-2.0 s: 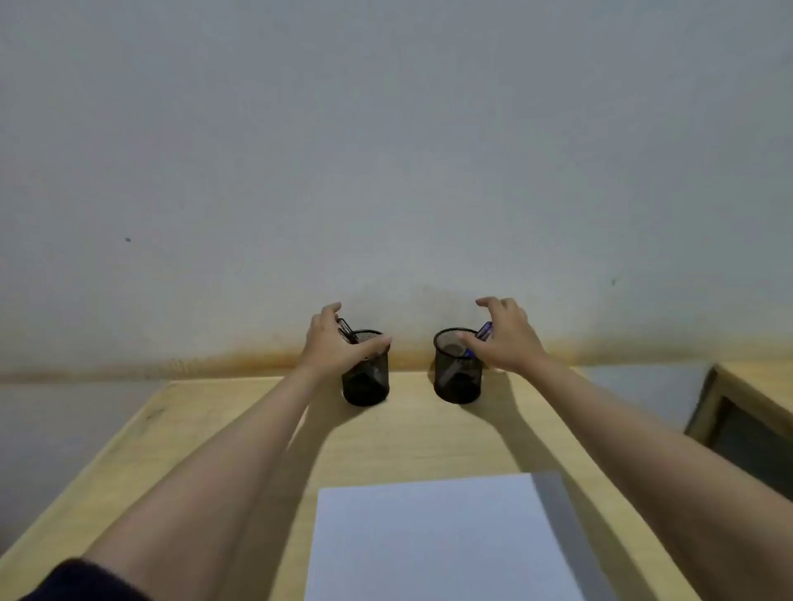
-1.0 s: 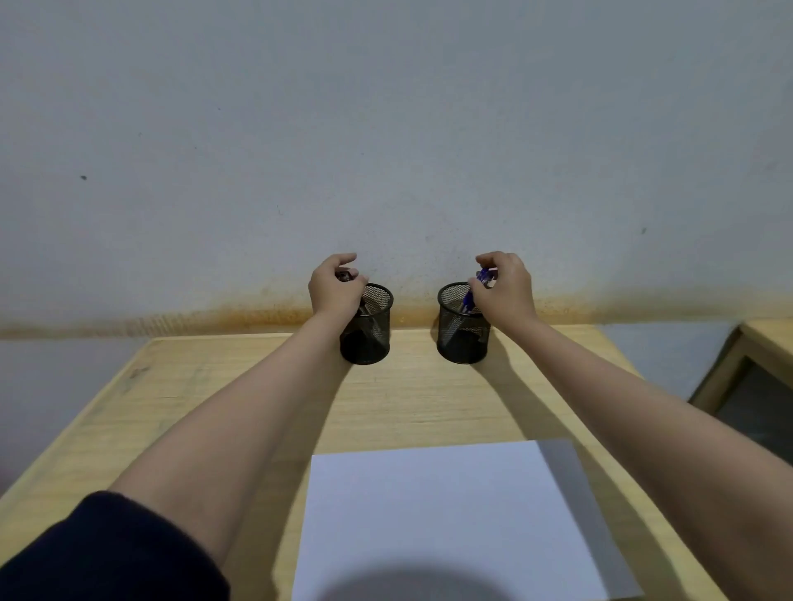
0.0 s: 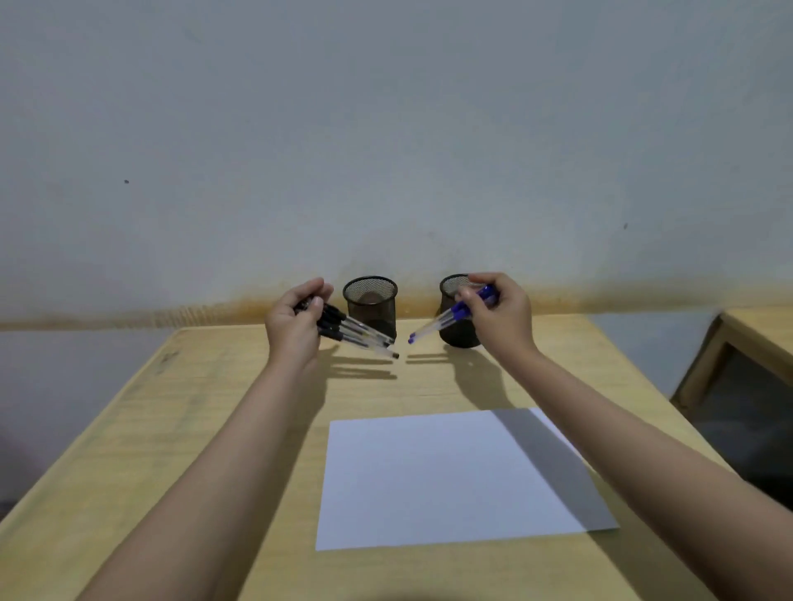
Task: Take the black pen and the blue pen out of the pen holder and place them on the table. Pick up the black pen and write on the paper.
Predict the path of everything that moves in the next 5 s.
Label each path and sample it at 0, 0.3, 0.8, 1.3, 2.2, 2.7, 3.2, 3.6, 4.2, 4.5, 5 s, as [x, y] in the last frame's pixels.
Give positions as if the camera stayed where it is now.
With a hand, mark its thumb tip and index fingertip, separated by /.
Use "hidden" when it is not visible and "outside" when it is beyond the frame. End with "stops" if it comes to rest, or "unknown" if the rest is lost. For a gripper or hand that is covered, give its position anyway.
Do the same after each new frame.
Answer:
black gel pen: [356, 340] [376, 388] [389, 400] [383, 399] [406, 367] [532, 340] [444, 394] [408, 389] [393, 387] [384, 389] [382, 385]
black gel pen: [352, 332] [371, 382] [358, 399] stops
black gel pen: [351, 327] [371, 378] [356, 400] stops
black gel pen: [351, 322] [372, 371] [359, 391] stops
pair of blue pens: [451, 316] [449, 354] [445, 363] stops
pen cap with black clip: hidden hidden hidden hidden hidden [220, 418] [237, 442] stops
left hand: [319, 306]/[323, 284] [341, 352]/[347, 349] [352, 359]/[346, 347] [357, 452]/[361, 419] [343, 387]/[350, 368] [231, 419]/[234, 409] [236, 444]/[235, 431] [338, 473]/[338, 434] [339, 468]/[337, 427] stops
right hand: [465, 288]/[468, 278] [471, 340]/[475, 335] [467, 346]/[471, 339] [399, 395]/[402, 391] [413, 375]/[414, 356] [498, 327]/[498, 345] [393, 393]/[403, 401] [370, 391]/[375, 401] [355, 394]/[366, 399] [349, 402]/[360, 404] [349, 402]/[360, 401]

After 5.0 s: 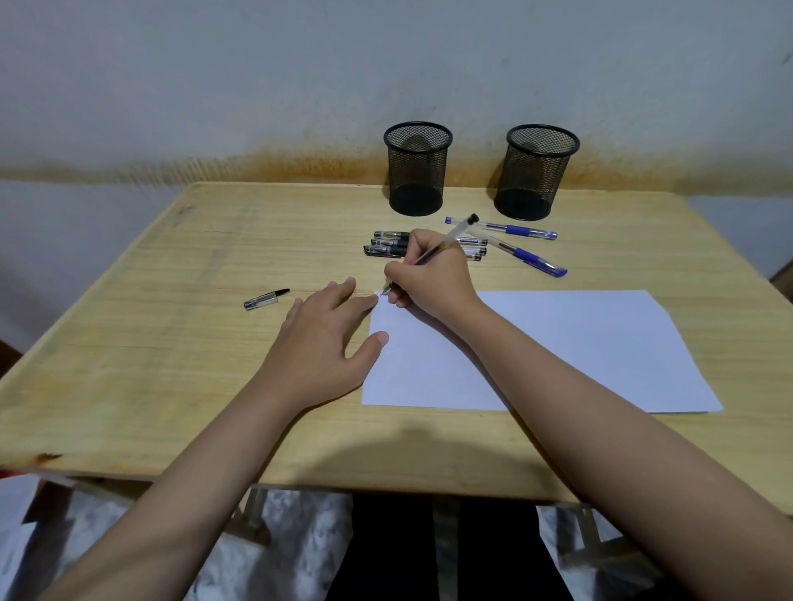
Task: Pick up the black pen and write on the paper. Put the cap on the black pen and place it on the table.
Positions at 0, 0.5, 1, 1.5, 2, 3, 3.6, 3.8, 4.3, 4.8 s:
black gel pen: [431, 253] [433, 253] [437, 251] [455, 244] [421, 238] [355, 296] [270, 314] [263, 319] stops
pen cap with black clip: [265, 299] [265, 299] [265, 299] [273, 294] [313, 277] [317, 273] hidden hidden hidden hidden
left hand: [381, 333]/[377, 292] [384, 332]/[378, 292] [383, 332]/[378, 291] [292, 286]/[276, 254] [318, 282]/[321, 268] [310, 279]/[324, 260] [227, 316]/[212, 275] [225, 315]/[211, 272] [224, 317]/[209, 273] [222, 315]/[206, 264]
right hand: [391, 269]/[407, 267] [395, 269]/[407, 268] [399, 267]/[412, 268] [403, 229]/[426, 251] [390, 239]/[390, 243] [345, 285]/[325, 270] [264, 293]/[277, 287] [261, 300]/[271, 297] [400, 244]/[397, 242] [415, 250]/[417, 250]

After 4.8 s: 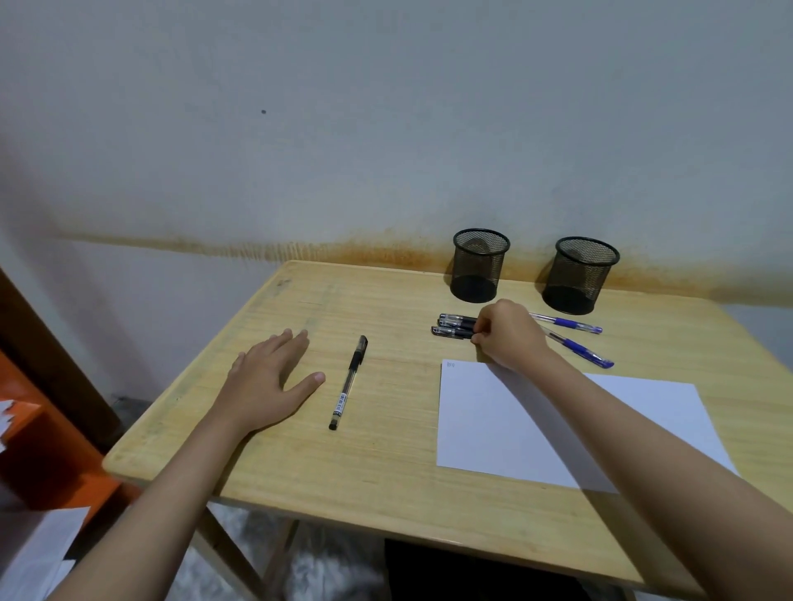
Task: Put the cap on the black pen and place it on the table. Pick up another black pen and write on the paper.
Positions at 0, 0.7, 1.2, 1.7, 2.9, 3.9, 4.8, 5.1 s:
black gel pen: [475, 335] [481, 337] [527, 335] [515, 351] [518, 332] [505, 339] stops
pen cap with black clip: hidden hidden hidden [440, 341] [314, 360] stops
left hand: [322, 373]/[307, 329] [437, 350]/[441, 309] [459, 348]/[466, 326] [453, 347]/[459, 330] [469, 406]/[456, 373] stops
right hand: [476, 332]/[477, 332] [486, 336]/[480, 333] [576, 385]/[538, 329] [476, 347]/[474, 340] [475, 336]/[483, 342] [468, 350]/[480, 353] [473, 349]/[488, 352] [475, 349]/[489, 353]

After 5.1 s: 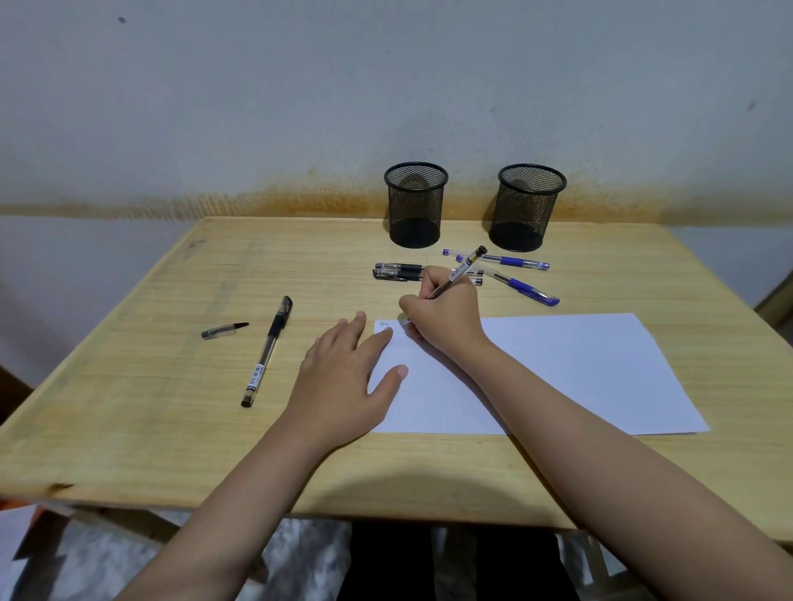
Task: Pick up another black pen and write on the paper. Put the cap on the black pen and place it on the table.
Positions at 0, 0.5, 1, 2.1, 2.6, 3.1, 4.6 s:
black gel pen: [445, 285] [450, 284] [454, 282] [479, 280] [464, 274] [421, 304] [612, 385]
pen cap with black clip: [224, 331] [224, 331] [224, 331] [224, 331] [225, 332] [246, 307] [516, 331]
left hand: [401, 365]/[389, 323] [401, 366]/[389, 323] [400, 366]/[390, 324] [400, 365]/[390, 327] [225, 315]/[227, 308] [233, 321]/[238, 312] [504, 332]/[543, 322]
right hand: [411, 300]/[424, 303] [414, 299]/[427, 303] [419, 298]/[431, 301] [433, 286]/[444, 290] [408, 273]/[419, 276] [388, 299]/[388, 305] [636, 378]/[588, 375]

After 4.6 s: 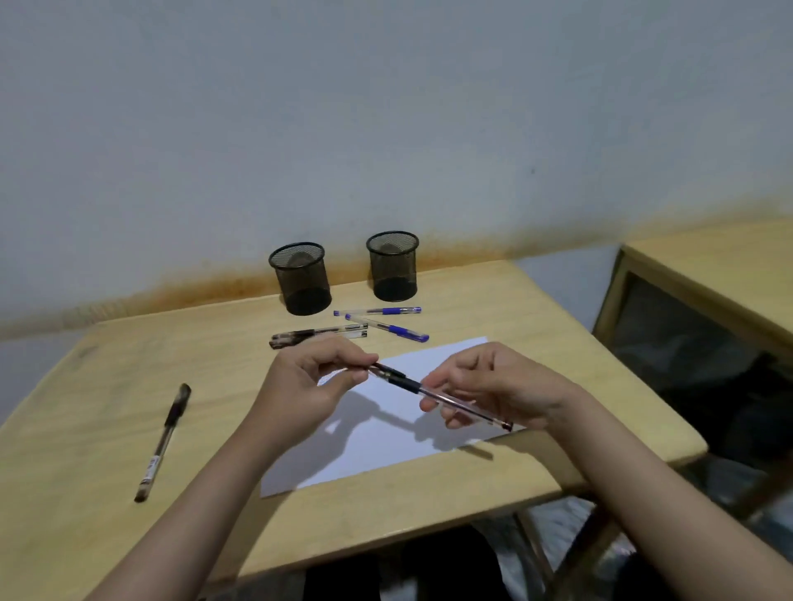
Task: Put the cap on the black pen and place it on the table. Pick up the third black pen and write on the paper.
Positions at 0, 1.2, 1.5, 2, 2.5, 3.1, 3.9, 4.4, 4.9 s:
black gel pen: [320, 338] [320, 338] [320, 338] [320, 338] [323, 345] [350, 356] [395, 300] [338, 351] [361, 337]
pen cap with black clip: hidden hidden hidden hidden hidden [281, 377] [109, 368] [107, 446] [101, 452]
left hand: [362, 373]/[380, 359] [659, 440]/[656, 405] [484, 394]/[484, 362] [290, 429]/[289, 401] [288, 422]/[287, 399] [289, 388]/[287, 365] [111, 377]/[115, 361] [94, 450]/[99, 443] [238, 407]/[231, 380]
right hand: [437, 386]/[421, 392] [734, 452]/[727, 435] [536, 376]/[527, 367] [337, 338]/[336, 331] [331, 336]/[327, 339] [355, 347]/[355, 348] [341, 301]/[345, 308] [294, 359]/[293, 361] [313, 343]/[318, 342]

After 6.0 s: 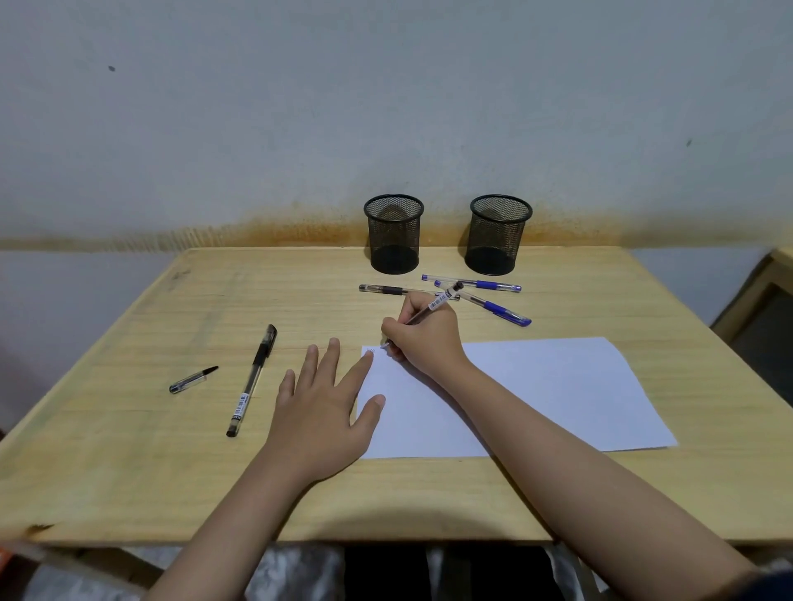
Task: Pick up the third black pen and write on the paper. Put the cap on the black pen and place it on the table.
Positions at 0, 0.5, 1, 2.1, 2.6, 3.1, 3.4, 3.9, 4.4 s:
black gel pen: [424, 312] [423, 314] [428, 311] [430, 308] [401, 331] [410, 353] [410, 357] [382, 362] [304, 377]
pen cap with black clip: [192, 379] [192, 379] [192, 379] [195, 380] [270, 350] [323, 361] [325, 370] [306, 359] hidden
left hand: [376, 397]/[368, 344] [377, 397]/[368, 345] [378, 398]/[368, 344] [202, 384]/[205, 370] [285, 364]/[277, 342] [326, 372]/[325, 356] [331, 380]/[331, 363] [313, 361]/[319, 345] [228, 351]/[225, 319]
right hand: [390, 323]/[399, 327] [388, 323]/[398, 328] [394, 323]/[405, 326] [388, 299]/[402, 313] [368, 332]/[374, 335] [375, 355]/[380, 359] [372, 359]/[374, 363] [343, 369]/[347, 352] [295, 355]/[304, 350]

